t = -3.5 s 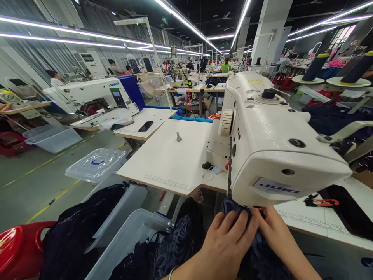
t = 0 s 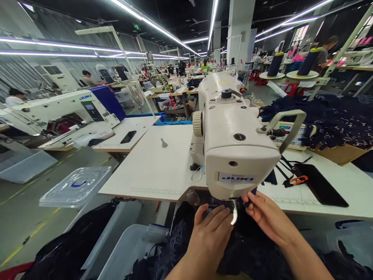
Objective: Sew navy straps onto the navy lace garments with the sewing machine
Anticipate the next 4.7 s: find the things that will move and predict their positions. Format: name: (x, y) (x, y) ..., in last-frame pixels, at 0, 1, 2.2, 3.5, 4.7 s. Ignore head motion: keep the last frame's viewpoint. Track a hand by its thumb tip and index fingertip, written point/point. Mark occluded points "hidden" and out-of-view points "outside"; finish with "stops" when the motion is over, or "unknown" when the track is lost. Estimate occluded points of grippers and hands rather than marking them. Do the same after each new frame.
navy lace garment with straps: (242, 247) (235, 250) (243, 240) (242, 237) (246, 238)
left hand: (232, 224)/(238, 217) (231, 229)/(236, 219) (238, 225)/(233, 207) (239, 229)/(228, 205) (240, 225)/(232, 204)
right hand: (249, 192)/(245, 195) (232, 198)/(229, 189) unknown

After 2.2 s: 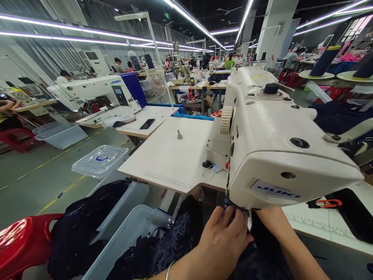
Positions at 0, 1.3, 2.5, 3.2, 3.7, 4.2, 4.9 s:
navy lace garment with straps: (256, 253) (255, 249) (258, 250) (254, 250) (253, 254) (252, 263) (225, 204)
left hand: (252, 235)/(249, 214) (253, 239)/(243, 211) (255, 236)/(247, 212) (252, 237)/(243, 211) (252, 237)/(249, 213) (243, 251)/(231, 265) unknown

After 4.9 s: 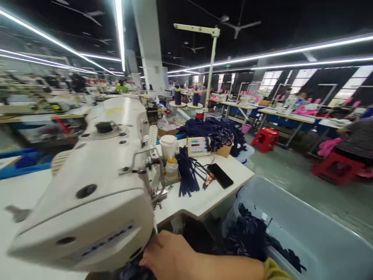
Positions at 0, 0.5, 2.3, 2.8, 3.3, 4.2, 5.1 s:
navy lace garment with straps: (134, 272) outside (167, 270) (176, 275) outside outside outside
right hand: (139, 270)/(149, 263) (138, 269)/(145, 256) unknown

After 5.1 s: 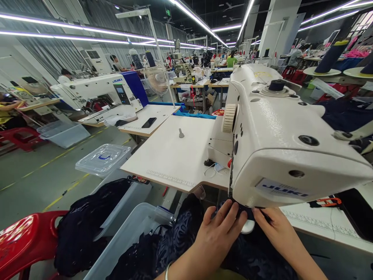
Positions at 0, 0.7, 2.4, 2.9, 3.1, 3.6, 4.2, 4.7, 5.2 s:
navy lace garment with straps: (248, 253) (248, 251) (238, 258) (249, 255) (249, 254) (242, 265) (245, 270) (252, 272) (253, 268)
left hand: (236, 225)/(244, 215) (235, 228)/(242, 214) (204, 229)/(195, 240) (157, 210)/(154, 214) (151, 188)/(147, 194) (241, 228)/(236, 235) (237, 238)/(243, 233) (243, 244)/(244, 244) (245, 247)/(244, 246)

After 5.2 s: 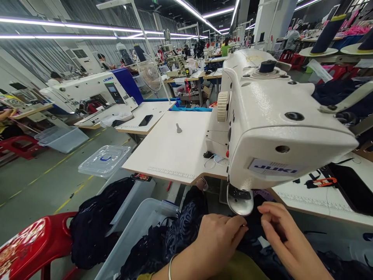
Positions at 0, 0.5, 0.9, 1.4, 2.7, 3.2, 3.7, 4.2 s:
navy lace garment with straps: (252, 245) (238, 236) (242, 240) (249, 244) (241, 233) (249, 238) (256, 234) (259, 232)
left hand: (244, 228)/(244, 227) (236, 222)/(229, 205) (248, 227)/(244, 228) (247, 230)/(248, 229) (238, 204)/(244, 195) (238, 218)/(248, 211) (248, 215)/(246, 199) (249, 214)/(246, 196)
right hand: (260, 223)/(254, 212) (249, 226)/(248, 229) (249, 227)/(244, 227) (251, 229)/(248, 226) (248, 199)/(248, 200) (249, 191)/(247, 184) (248, 182)/(241, 183) (247, 179)/(244, 183)

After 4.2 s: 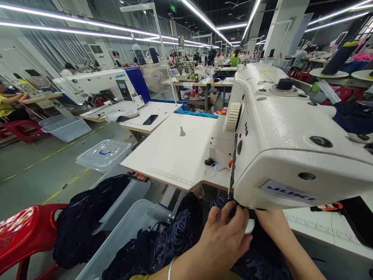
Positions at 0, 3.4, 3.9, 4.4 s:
navy lace garment with straps: (259, 255) outside outside (148, 252)
left hand: (250, 233)/(248, 213) outside (143, 249)/(142, 245) (148, 170)/(149, 170)

